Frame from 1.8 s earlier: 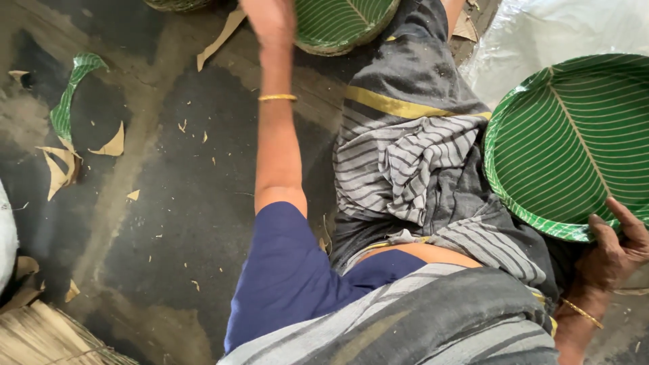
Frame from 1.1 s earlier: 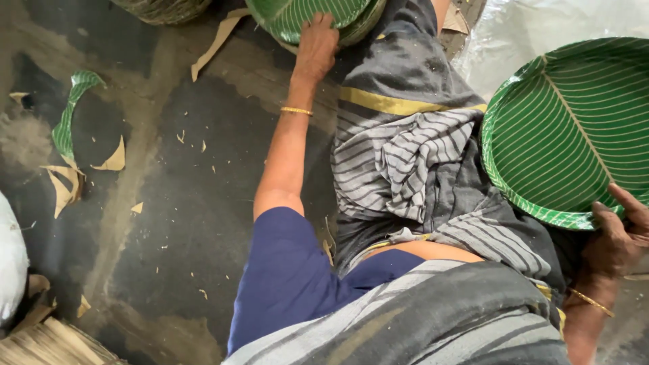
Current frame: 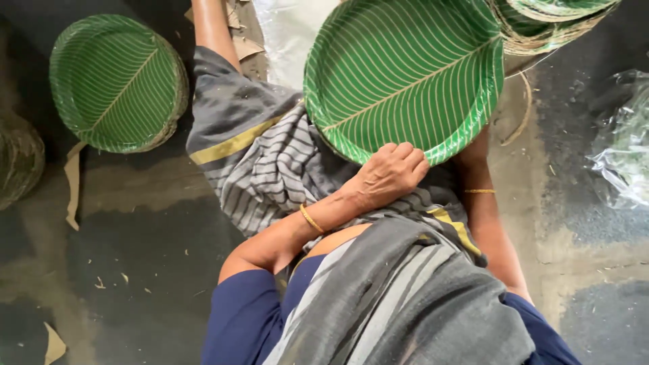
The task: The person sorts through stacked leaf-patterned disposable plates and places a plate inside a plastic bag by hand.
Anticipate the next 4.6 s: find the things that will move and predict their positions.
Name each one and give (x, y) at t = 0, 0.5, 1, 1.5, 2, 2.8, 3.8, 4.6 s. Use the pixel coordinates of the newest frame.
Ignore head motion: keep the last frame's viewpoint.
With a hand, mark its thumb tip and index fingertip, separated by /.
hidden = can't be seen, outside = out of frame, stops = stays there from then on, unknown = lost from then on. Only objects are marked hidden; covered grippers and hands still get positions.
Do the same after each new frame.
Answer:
stack of green leaf-patterned plates: (404, 81) (350, 95) (327, 101) (331, 101) (330, 103) (324, 104) (327, 103) (450, 93)
green leaf-patterned plate: (404, 77) (315, 89) (291, 99) (226, 124) (290, 98) (282, 97) hidden hidden
left hand: (418, 173)/(416, 168) (368, 152)/(363, 122) (334, 144)/(333, 121) (237, 154)/(222, 129) (335, 146)/(327, 112) (343, 149)/(329, 111) (313, 151)/(307, 133) (318, 128)/(291, 93)
right hand: (453, 115)/(463, 96) (386, 109)/(374, 92) (338, 154)/(346, 102) (344, 152)/(351, 103) (341, 170)/(349, 108) (341, 174)/(340, 111) (368, 147)/(366, 112) (508, 115)/(533, 56)

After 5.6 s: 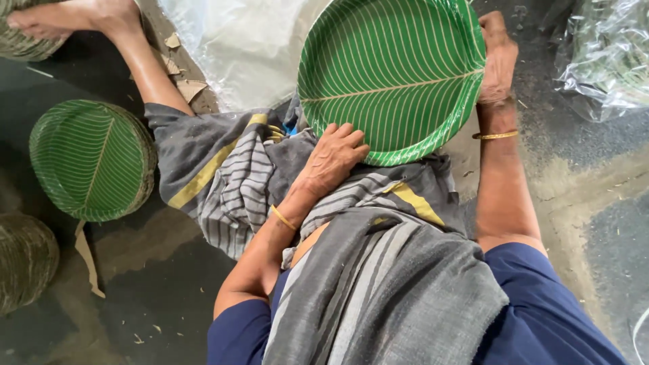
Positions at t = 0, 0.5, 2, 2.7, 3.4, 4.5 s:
stack of green leaf-patterned plates: (391, 81) (401, 71) (413, 79) (403, 82) (398, 80) (414, 80)
clear plastic bag: (248, 51) (248, 51) (248, 51) (248, 51) (259, 14) (336, 83)
left hand: (361, 159)/(361, 157) (365, 160)/(365, 157) (348, 93)/(336, 86) (319, 29)/(324, 44) (255, 13)/(260, 22) (369, 126)/(355, 118)
right hand: (468, 42)/(470, 39) (476, 22)/(470, 34) (364, 79)/(387, 29) (335, 116)/(345, 60) (331, 116)/(339, 61) (413, 94)/(410, 93)

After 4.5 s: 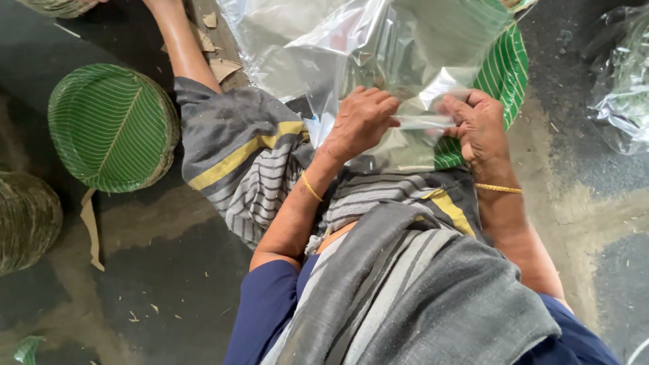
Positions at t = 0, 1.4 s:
clear plastic bag: (401, 76) (389, 86)
left hand: (399, 125)/(388, 116) (299, 69)/(312, 65)
right hand: (447, 99)/(444, 98) (466, 85)/(468, 93)

